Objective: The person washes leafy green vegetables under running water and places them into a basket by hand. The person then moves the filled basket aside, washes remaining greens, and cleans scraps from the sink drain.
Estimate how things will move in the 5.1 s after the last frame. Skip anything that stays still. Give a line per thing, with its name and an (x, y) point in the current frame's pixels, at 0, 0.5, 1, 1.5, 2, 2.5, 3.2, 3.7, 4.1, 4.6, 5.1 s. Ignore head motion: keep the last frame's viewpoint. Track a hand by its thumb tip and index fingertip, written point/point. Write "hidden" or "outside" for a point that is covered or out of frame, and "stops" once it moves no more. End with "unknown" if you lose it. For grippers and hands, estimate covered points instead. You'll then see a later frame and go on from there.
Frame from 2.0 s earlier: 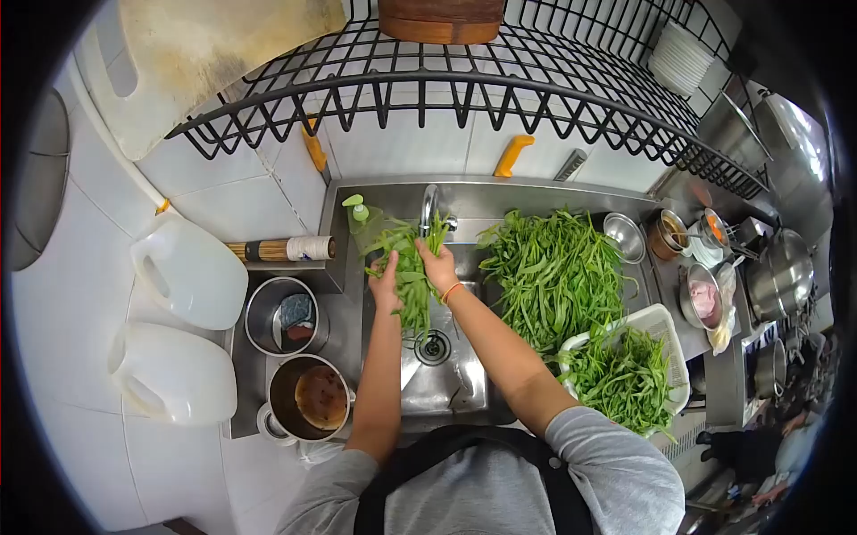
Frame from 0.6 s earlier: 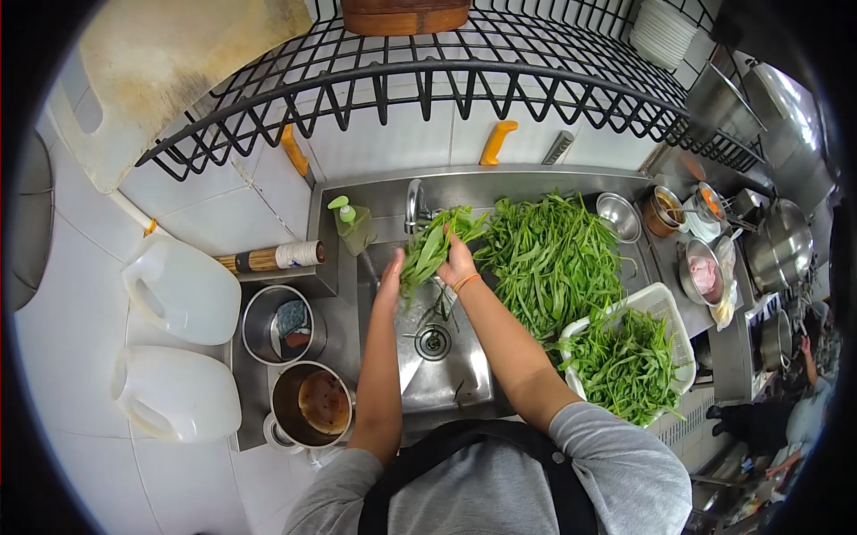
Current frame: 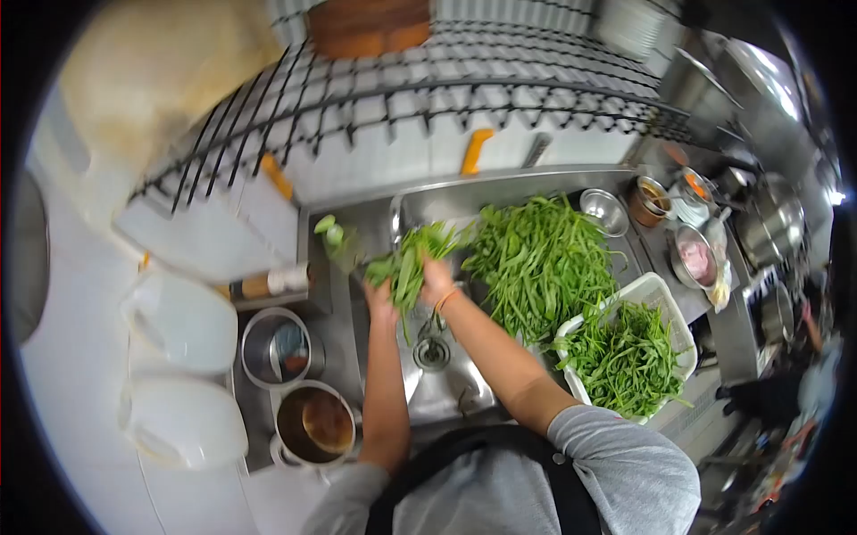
bunch of leafy greens: (411, 261) (400, 280) (395, 273) (397, 298) (394, 266) (396, 277) (682, 318) hidden hidden hidden hidden
bunch of leafy greens: hidden hidden hidden hidden hidden hidden hidden (560, 249) (584, 238) (616, 227) (432, 291)
left hand: (392, 274)/(388, 263) (382, 289)/(391, 280) (374, 277)/(376, 266) (377, 305)/(369, 297) (373, 261)/(384, 259) (380, 271)/(395, 263) (499, 291)/(506, 289) (504, 274)/(482, 261) (547, 267)/(517, 242) (513, 267)/(505, 256) (377, 268)/(417, 259)
right hand: (417, 248)/(409, 246) (397, 253)/(398, 250) (400, 278)/(391, 261) (398, 277)/(392, 277) (401, 253)/(404, 244) (386, 262)/(402, 244) (679, 320)/(685, 296) (549, 242)/(588, 229) (611, 213)/(619, 205) (646, 201)/(642, 200) (446, 252)/(441, 257)

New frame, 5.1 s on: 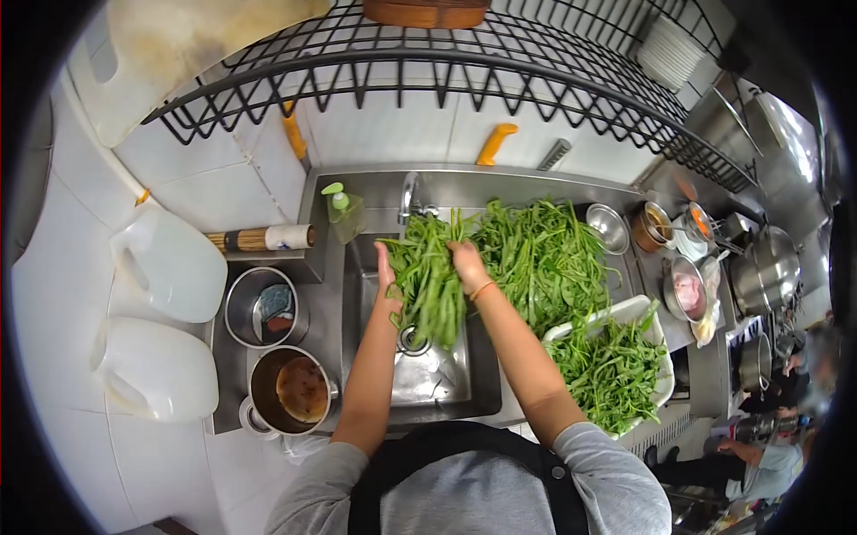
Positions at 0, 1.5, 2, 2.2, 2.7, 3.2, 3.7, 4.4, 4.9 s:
bunch of leafy greens: (430, 274) (400, 267) (410, 260) (398, 258) (408, 270) (420, 243) (429, 256) (421, 251) (433, 251)
left hand: (379, 242)/(420, 240) (394, 230)/(392, 225) (384, 231)/(396, 228) (374, 238)/(387, 233) (413, 228)/(406, 233) (390, 254)/(392, 249) (402, 246)/(407, 243) (412, 257)/(403, 238) (428, 256)/(419, 249)
right hand: (450, 238)/(444, 243) (409, 239)/(406, 232) (417, 232)/(423, 225) (398, 240)/(402, 226) (406, 248)/(411, 234) (439, 218)/(428, 217) (451, 229)/(436, 231) (435, 219)/(422, 220) (444, 226)/(433, 226)

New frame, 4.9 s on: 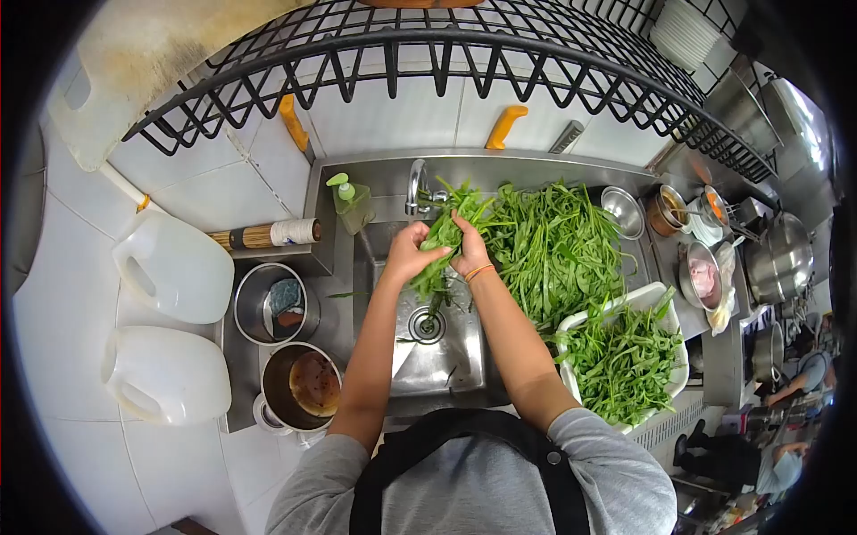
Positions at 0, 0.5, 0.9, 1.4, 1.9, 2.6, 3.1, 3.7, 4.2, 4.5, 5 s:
bunch of leafy greens: (443, 241) (416, 240) (436, 235) (416, 240) (683, 337) hidden hidden hidden hidden hidden hidden
bunch of leafy greens: hidden hidden hidden hidden hidden (566, 243) (575, 240) (592, 237) (561, 229) (424, 260) (396, 257)
left hand: (438, 247)/(428, 239) (391, 238)/(385, 227) (399, 239)/(411, 232) (376, 241)/(391, 231) (420, 235)/(423, 233) (557, 277)/(521, 248) (534, 254)/(526, 236) (499, 267)/(496, 254) (442, 251)/(441, 238) (397, 241)/(403, 231) (376, 241)/(386, 237)
right hand: (454, 215)/(443, 215) (427, 215)/(417, 216) (465, 227)/(453, 224) (439, 242)/(431, 238) (688, 343)/(688, 330) (581, 249)/(573, 231) (597, 244)/(597, 230) (640, 213)/(640, 211) (599, 204)/(592, 183) (439, 231)/(436, 223) (397, 219)/(395, 219)

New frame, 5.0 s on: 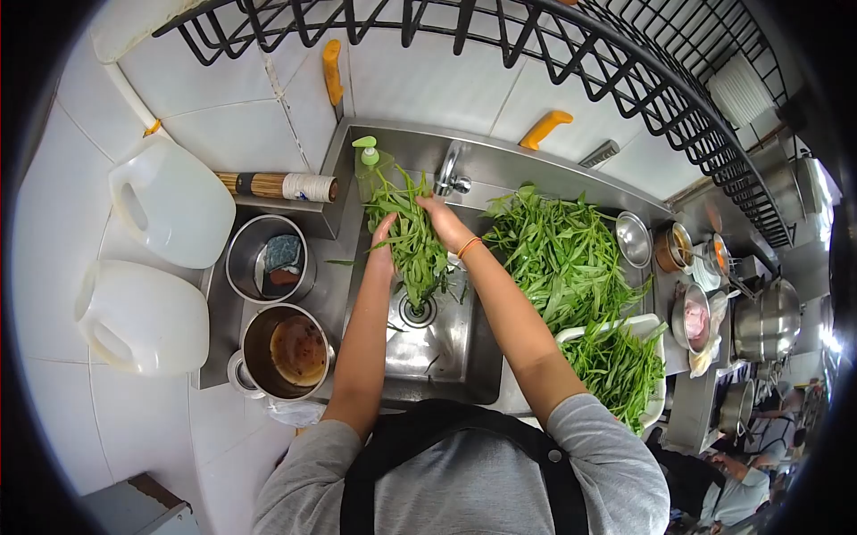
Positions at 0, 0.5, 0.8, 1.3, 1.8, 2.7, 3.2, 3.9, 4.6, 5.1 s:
bunch of leafy greens: (410, 234) (437, 229) (414, 217) (418, 213) (451, 224) (450, 236) (443, 219) (430, 221) (410, 220) (441, 242)
left hand: (394, 214)/(405, 212) (461, 218)/(453, 199) (428, 196)/(420, 188) (416, 195)/(425, 195) (455, 209)/(441, 205) (424, 196)/(445, 200) (411, 204)/(412, 203) (402, 208)/(411, 208) (407, 225)/(404, 209) (405, 229)/(413, 229)
right hand: (420, 196)/(417, 195) (481, 176)/(455, 181) (432, 214)/(440, 200) (447, 202)/(446, 201) (461, 206)/(456, 203) (453, 202)/(451, 201) (467, 197)/(454, 197) (428, 214)/(435, 201) (412, 207)/(417, 202) (441, 231)/(448, 219)

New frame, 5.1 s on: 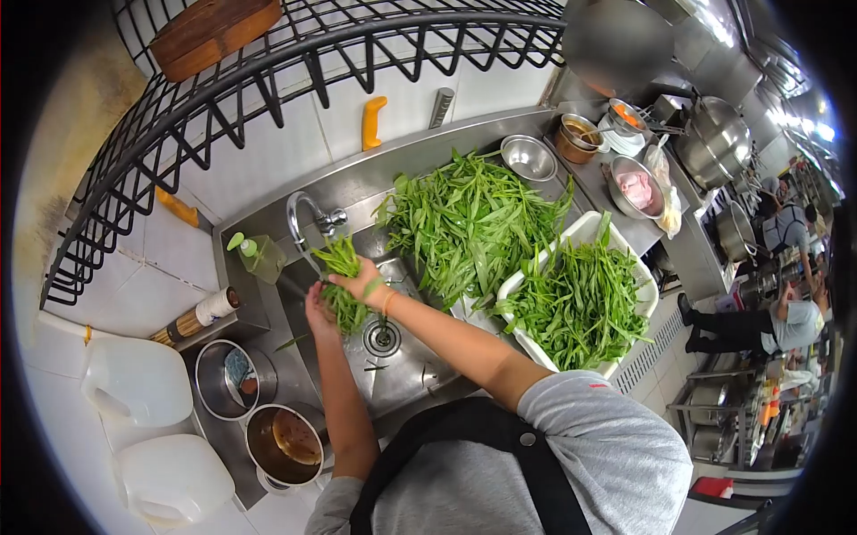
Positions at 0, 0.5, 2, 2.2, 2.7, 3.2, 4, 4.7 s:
bunch of leafy greens: (343, 281) (608, 279) hidden hidden hidden hidden hidden hidden
bunch of leafy greens: hidden hidden (481, 175) (364, 257) (318, 282) (327, 278) (333, 275) (326, 258)
left hand: (311, 288)/(319, 283) (340, 251)/(342, 251) (379, 254)/(391, 256) (323, 292)/(348, 283) (322, 285)/(301, 268) (316, 271)/(307, 263) (313, 277)/(307, 256) (306, 281)/(310, 277)
right hand: (327, 277)/(330, 262) (608, 286)/(623, 246) (512, 117)/(521, 100) (360, 225)/(376, 195) (293, 261)/(303, 250) (324, 262)/(319, 252) (321, 240)/(324, 228) (318, 245)/(331, 228)

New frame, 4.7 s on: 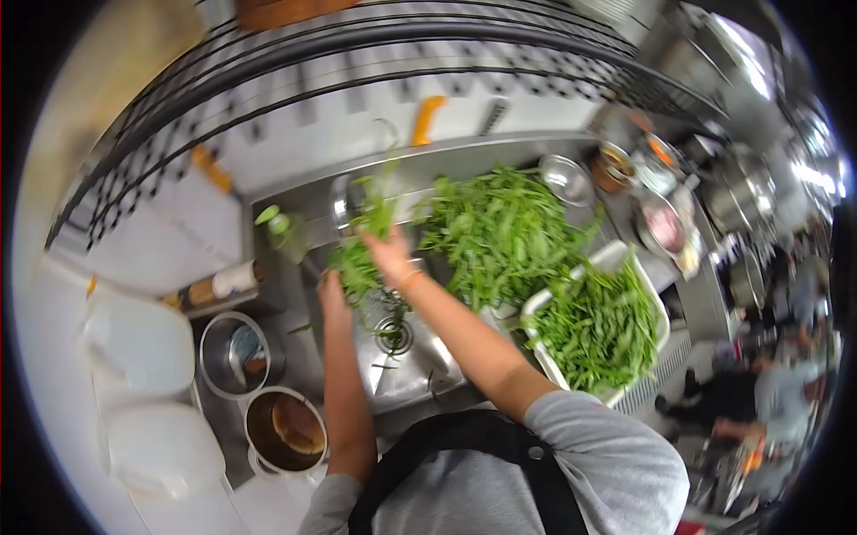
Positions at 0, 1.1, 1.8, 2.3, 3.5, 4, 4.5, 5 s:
bunch of leafy greens: (362, 247) (626, 293) hidden hidden hidden hidden hidden hidden
bunch of leafy greens: hidden hidden (523, 226) (541, 207) (492, 204) (348, 284) (358, 268) (350, 272)
left hand: (335, 267)/(339, 264) (411, 283)/(408, 272) (450, 294)/(447, 285) (446, 256)/(433, 236) (425, 255)/(417, 242) (328, 272)/(340, 258) (339, 258)/(353, 251) (342, 258)/(346, 252)
right hand: (358, 233)/(372, 218) (634, 310)/(638, 275) (533, 224)/(547, 208) (566, 174)/(575, 156) (517, 170)/(526, 147) (339, 256)/(347, 240) (351, 239)/(357, 228) (350, 246)/(358, 238)

